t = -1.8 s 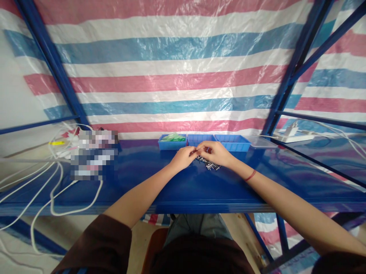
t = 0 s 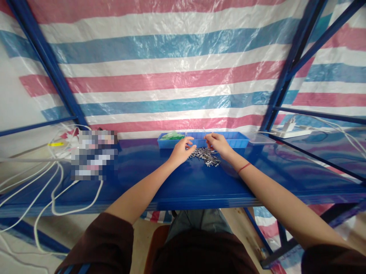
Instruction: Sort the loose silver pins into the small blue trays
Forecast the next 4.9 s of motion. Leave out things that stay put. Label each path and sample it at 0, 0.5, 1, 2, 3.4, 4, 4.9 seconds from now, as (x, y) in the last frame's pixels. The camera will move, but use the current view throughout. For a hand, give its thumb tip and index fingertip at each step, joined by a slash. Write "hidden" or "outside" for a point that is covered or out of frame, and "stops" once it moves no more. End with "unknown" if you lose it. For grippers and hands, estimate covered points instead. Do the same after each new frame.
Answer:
left hand: (195, 147)/(194, 140) (195, 150)/(197, 149) (196, 153)/(198, 152) (197, 146)/(199, 148) (194, 148)/(196, 147) (196, 152)/(196, 149) (203, 151)/(202, 150)
right hand: (205, 136)/(205, 140) (199, 153)/(200, 151) (202, 152)/(200, 155) (198, 142)/(199, 142) (200, 153)/(202, 153) (200, 150)/(197, 152) (199, 145)/(200, 145)

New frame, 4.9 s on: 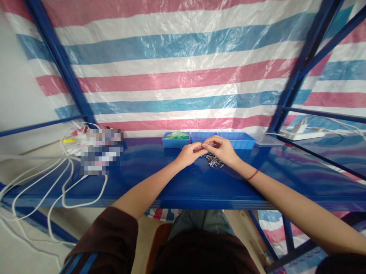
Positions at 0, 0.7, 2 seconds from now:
silver pin: (203, 145) (206, 137) hidden
left hand: (207, 151)/(206, 150) (204, 148)/(202, 141) (202, 148)/(203, 149)

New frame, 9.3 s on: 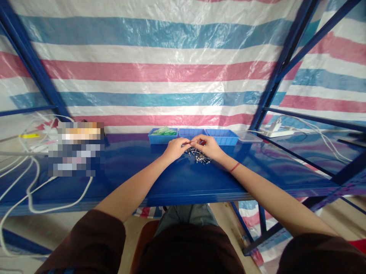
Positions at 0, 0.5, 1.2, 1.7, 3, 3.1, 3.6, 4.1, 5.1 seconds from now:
silver pin: (191, 142) (190, 140) (215, 131) hidden hidden hidden hidden hidden hidden
left hand: (191, 145)/(192, 145) (191, 143)/(191, 143) (193, 149)/(193, 147) (191, 154)/(193, 152) (190, 141)/(190, 140) (190, 141)/(190, 141) (189, 145)/(191, 147) (187, 144)/(190, 145) (192, 143)/(191, 143)
right hand: (192, 144)/(191, 143) (192, 142)/(191, 142) (215, 126)/(211, 132) (196, 152)/(194, 152) (195, 140)/(195, 140) (195, 139)/(195, 139) (210, 128)/(210, 126) (191, 150)/(196, 149) (192, 140)/(192, 141)

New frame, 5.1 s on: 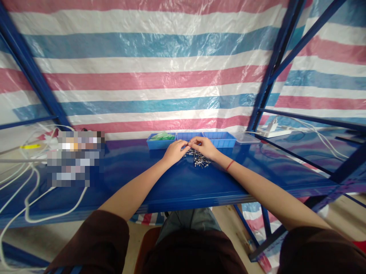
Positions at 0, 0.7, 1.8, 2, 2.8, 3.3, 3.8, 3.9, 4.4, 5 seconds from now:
silver pin: hidden hidden hidden hidden (190, 143) (190, 142) (189, 140) (189, 140) (214, 129) hidden
left hand: (190, 147)/(189, 147) (187, 144)/(187, 143) (189, 153)/(188, 155) (189, 153)/(188, 154) (188, 144)/(188, 142) (188, 143)/(189, 143) (187, 143)/(188, 142) (187, 143)/(188, 142) (188, 152)/(189, 149) (190, 150)/(190, 150)
right hand: (189, 144)/(189, 145) (190, 143)/(189, 142) (197, 140)/(197, 146) (192, 153)/(191, 154) (191, 144)/(191, 146) (189, 145)/(189, 146) (190, 142)/(191, 142) (190, 142)/(191, 142) (213, 131)/(212, 130) (199, 145)/(195, 146)

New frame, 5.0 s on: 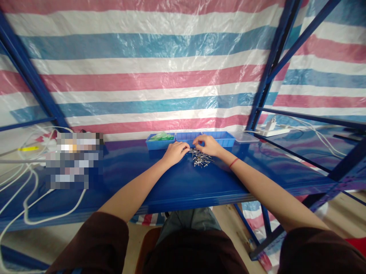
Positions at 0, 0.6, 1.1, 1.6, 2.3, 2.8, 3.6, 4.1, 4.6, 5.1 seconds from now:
silver pin: hidden (188, 144) (189, 143) (191, 142) (193, 138) hidden hidden hidden hidden hidden
left hand: (189, 150)/(190, 150) (188, 145)/(189, 144) (189, 144)/(188, 143) (189, 144)/(189, 143) (187, 146)/(189, 139) (188, 154)/(189, 155) (187, 146)/(188, 146) (188, 146)/(189, 144) (188, 146)/(188, 144) (187, 144)/(186, 143)
right hand: (198, 145)/(194, 146) (190, 146)/(191, 146) (192, 144)/(190, 144) (194, 143)/(192, 144) (198, 138)/(196, 138) (210, 134)/(210, 132) (192, 148)/(190, 150) (190, 141)/(189, 142) (189, 143)/(189, 142) (190, 145)/(190, 146)

